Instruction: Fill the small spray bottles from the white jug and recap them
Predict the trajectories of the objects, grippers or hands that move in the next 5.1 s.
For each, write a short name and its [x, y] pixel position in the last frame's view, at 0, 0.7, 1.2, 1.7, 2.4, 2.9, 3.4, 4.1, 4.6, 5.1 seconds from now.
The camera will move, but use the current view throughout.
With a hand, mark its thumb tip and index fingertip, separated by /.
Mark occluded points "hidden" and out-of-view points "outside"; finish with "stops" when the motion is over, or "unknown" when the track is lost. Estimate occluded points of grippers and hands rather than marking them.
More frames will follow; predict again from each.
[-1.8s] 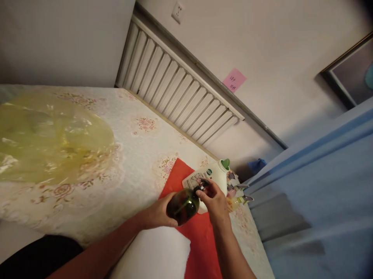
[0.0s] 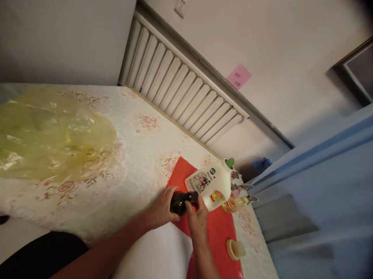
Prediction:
dark brown bottle: [178, 203] [179, 204] [179, 204] [180, 204] [180, 203] [180, 203] [180, 203] [180, 200] [187, 218] [207, 266]
black pump cap with tube: [192, 198] [195, 197] [216, 193] [219, 198] [216, 217] [215, 225] stops
white jug with green spout: [211, 184] [211, 184] [211, 184] [211, 184] [211, 184] [211, 184] [223, 183] [252, 181] hidden hidden
left hand: [176, 216]/[180, 190] [176, 216]/[183, 194] [176, 215]/[184, 193] [176, 215]/[184, 193] [176, 213]/[182, 191] [175, 214]/[182, 191] [175, 218]/[180, 189] [178, 215]/[183, 189] [194, 232]/[184, 195] outside/[204, 235]
right hand: [187, 201]/[189, 192] [192, 200]/[196, 190] [217, 197]/[223, 189] [222, 200]/[227, 194] unknown

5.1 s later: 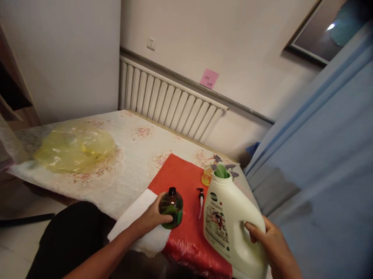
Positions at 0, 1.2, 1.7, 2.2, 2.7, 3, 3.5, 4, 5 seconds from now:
dark brown bottle: [171, 208] [166, 185] stops
white jug with green spout: [234, 227] [184, 191] [183, 192] [181, 192] [179, 189] [181, 187] [180, 186] [181, 184] [179, 183]
left hand: [172, 217]/[172, 193] [162, 196]/[166, 175] stops
right hand: [244, 222]/[250, 229] [204, 200]/[211, 205] [201, 196]/[210, 200] [199, 195]/[206, 197] [197, 190]/[204, 191] [198, 189]/[205, 190] [199, 188]/[204, 187] [200, 187]/[204, 186] [200, 185]/[205, 184]

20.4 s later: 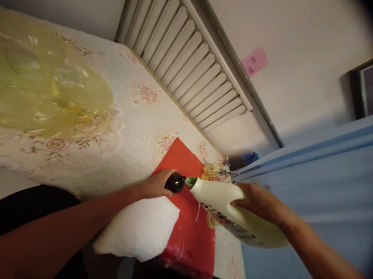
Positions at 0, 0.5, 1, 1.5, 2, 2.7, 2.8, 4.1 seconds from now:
dark brown bottle: [175, 182] [175, 182] [175, 182] [175, 182] [175, 182] [175, 176] [174, 169] [185, 220]
black pump cap with tube: [198, 212] [198, 212] [198, 212] [198, 212] hidden hidden hidden [204, 202]
white jug with green spout: [235, 212] [235, 212] [235, 212] [233, 213] [226, 219] [214, 187] [212, 183] [195, 174]
left hand: [170, 193]/[179, 172] [170, 193]/[179, 172] [170, 193]/[179, 172] [170, 193]/[179, 173] [169, 193]/[178, 171] [173, 186]/[177, 166] [173, 179]/[176, 158] [183, 236]/[187, 202]
right hand: [235, 201]/[233, 195] [234, 201]/[233, 195] [234, 201]/[234, 196] [233, 203]/[233, 199] [230, 209]/[230, 209] [223, 190]/[225, 193] [220, 188]/[222, 190] [207, 206]/[206, 204]

